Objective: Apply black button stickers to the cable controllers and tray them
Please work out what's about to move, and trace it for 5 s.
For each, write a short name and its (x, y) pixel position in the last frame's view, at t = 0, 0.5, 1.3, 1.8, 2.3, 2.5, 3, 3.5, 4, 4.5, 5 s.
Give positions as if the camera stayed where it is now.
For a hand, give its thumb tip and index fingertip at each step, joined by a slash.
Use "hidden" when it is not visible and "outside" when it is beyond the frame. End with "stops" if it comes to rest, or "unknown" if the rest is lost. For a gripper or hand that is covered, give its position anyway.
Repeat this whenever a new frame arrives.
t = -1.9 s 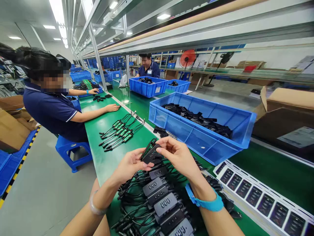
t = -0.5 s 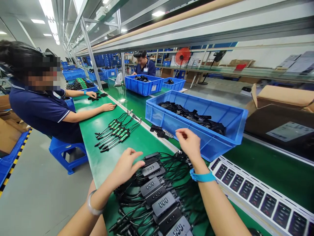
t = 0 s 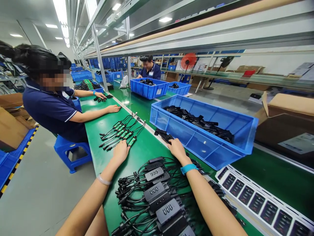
cable controller: (132, 141) (134, 140) (149, 155) (152, 154) (157, 173) (154, 165) (154, 165) (154, 165) hidden hidden hidden
black controller cover: (167, 138) (167, 141) (149, 154) (152, 154) hidden hidden hidden hidden hidden hidden hidden
cable controller: hidden hidden (128, 136) (128, 136) (128, 136) (128, 136) (128, 138) (143, 145) (149, 153) (151, 154) (147, 154)
black controller cover: hidden hidden hidden hidden hidden hidden (162, 139) (161, 145) (151, 153) (151, 154) (147, 153)
left hand: (129, 147)/(127, 144) (135, 145)/(133, 142) (157, 169)/(156, 154) (151, 161)/(154, 156) (155, 187)/(156, 178) (146, 166)/(147, 160) (129, 144)/(128, 141) (147, 155)/(148, 146) (158, 171)/(158, 154) (154, 164)/(156, 158) (146, 159)/(147, 150)
right hand: (168, 144)/(168, 142) (167, 144)/(165, 138) (151, 151)/(154, 145) (158, 147)/(154, 145) (202, 135)/(211, 133) (177, 138)/(175, 138) (164, 141)/(162, 137) (163, 142)/(164, 136) (155, 149)/(157, 144) (156, 147)/(150, 146) (189, 133)/(184, 134)

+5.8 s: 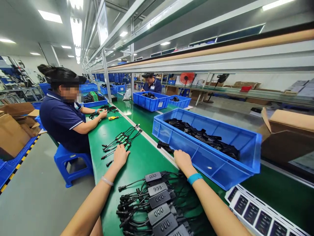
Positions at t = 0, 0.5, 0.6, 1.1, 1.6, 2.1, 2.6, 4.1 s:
cable controller: (127, 147) (137, 153) (141, 156) (150, 161) (150, 163) (148, 165) (148, 164) (155, 175)
black controller cover: (171, 151) (160, 155) (154, 158) (150, 161) (150, 162) (148, 165) (149, 163) hidden
cable controller: hidden hidden hidden hidden (122, 145) (122, 145) (122, 145) (148, 155)
left hand: (128, 151)/(125, 148) (143, 162)/(139, 156) (148, 169)/(146, 160) (157, 174)/(156, 169) (157, 177)/(158, 166) (149, 173)/(153, 174) (145, 169)/(149, 164) (154, 169)/(153, 159)
right hand: (173, 154)/(175, 153) (163, 149)/(163, 147) (156, 152)/(156, 150) (153, 158)/(155, 151) (154, 158)/(155, 154) (153, 158)/(148, 157) (164, 152)/(160, 149) (155, 152)/(157, 150)

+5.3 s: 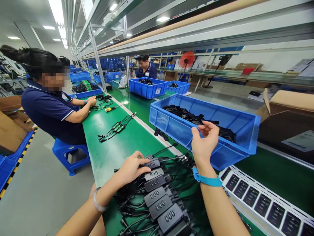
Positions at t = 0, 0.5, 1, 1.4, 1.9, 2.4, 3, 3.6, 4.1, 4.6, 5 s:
cable controller: (152, 163) (146, 159) (146, 159) hidden hidden hidden hidden hidden hidden hidden hidden
cable controller: (120, 129) (121, 130) (128, 136) (141, 146) (144, 146) (151, 160) (146, 159) (146, 159) hidden hidden hidden
black controller cover: hidden (159, 133) (156, 138) (144, 145) (144, 145) (151, 160) hidden hidden hidden hidden hidden
cable controller: hidden hidden (117, 137) (117, 137) (117, 137) (117, 137) (117, 136) (128, 136) (142, 146) (141, 149) (144, 148)
black controller cover: hidden hidden hidden hidden hidden hidden (161, 134) (167, 136) (145, 145) (144, 147) (146, 147)
left hand: (148, 166)/(149, 160) (126, 137)/(124, 131) unknown
right hand: (191, 127)/(197, 123) (164, 137)/(163, 137) (160, 135)/(160, 132) (146, 142)/(148, 137) (148, 138)/(144, 139) (172, 130)/(177, 123) (163, 137)/(164, 135) (164, 130)/(165, 131) (147, 141)/(148, 136) (147, 140)/(148, 137) (150, 138)/(146, 142)

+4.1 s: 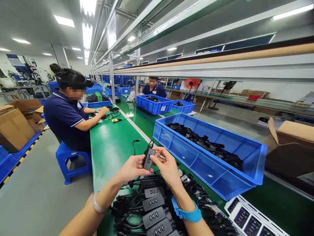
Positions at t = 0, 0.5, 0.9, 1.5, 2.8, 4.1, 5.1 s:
cable controller: (148, 158) (147, 161) (149, 161) (152, 180) hidden hidden hidden
black controller cover: (149, 159) (148, 160) (150, 161) (153, 182) hidden hidden hidden
cable controller: (121, 144) (121, 144) (121, 144) (121, 144) (148, 162) (153, 169) (152, 171)
black controller cover: (159, 148) (159, 148) (159, 148) (159, 148) (172, 151) (156, 170) (151, 171)
left hand: (155, 176)/(155, 160) (152, 168)/(152, 167) (149, 169)/(150, 173) (152, 190)/(153, 180) (153, 177)/(153, 166) (162, 188)/(163, 172) (148, 195)/(148, 183)
right hand: (151, 155)/(153, 150) (152, 154)/(152, 151) (155, 152)/(150, 156) (193, 146)/(200, 145) (170, 159)/(174, 150) (156, 167)/(162, 164) (197, 150)/(202, 149)

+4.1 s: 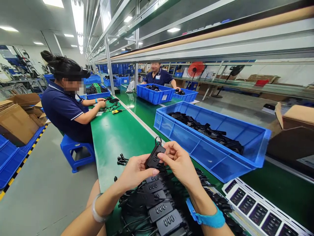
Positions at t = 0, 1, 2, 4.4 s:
left hand: (162, 172)/(163, 159) (149, 179)/(149, 169) (161, 214)/(172, 186) unknown
right hand: (157, 153)/(163, 150) (198, 136)/(203, 135) outside/(169, 230) outside

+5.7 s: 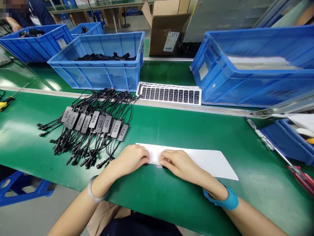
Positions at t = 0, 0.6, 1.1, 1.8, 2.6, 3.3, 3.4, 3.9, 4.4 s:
white-backed sticker sheet: (185, 161) (180, 162) (176, 156) (170, 151) (170, 148) (165, 150) (167, 148) (170, 143) (170, 144)
left hand: (150, 159)/(147, 162) (159, 162)/(152, 161) (165, 158)/(163, 158) (177, 161)/(172, 157) (186, 160)/(182, 159) (184, 154)/(182, 151) (189, 156)/(185, 153) (193, 155)/(192, 158) (196, 158)/(191, 154)
right hand: (161, 159)/(164, 166) (163, 162)/(162, 167) (172, 158)/(176, 166) (180, 157)/(183, 165) (193, 158)/(192, 164) (198, 155)/(198, 161) (198, 155)/(200, 163) (204, 157)/(205, 164) (210, 162)/(212, 165)

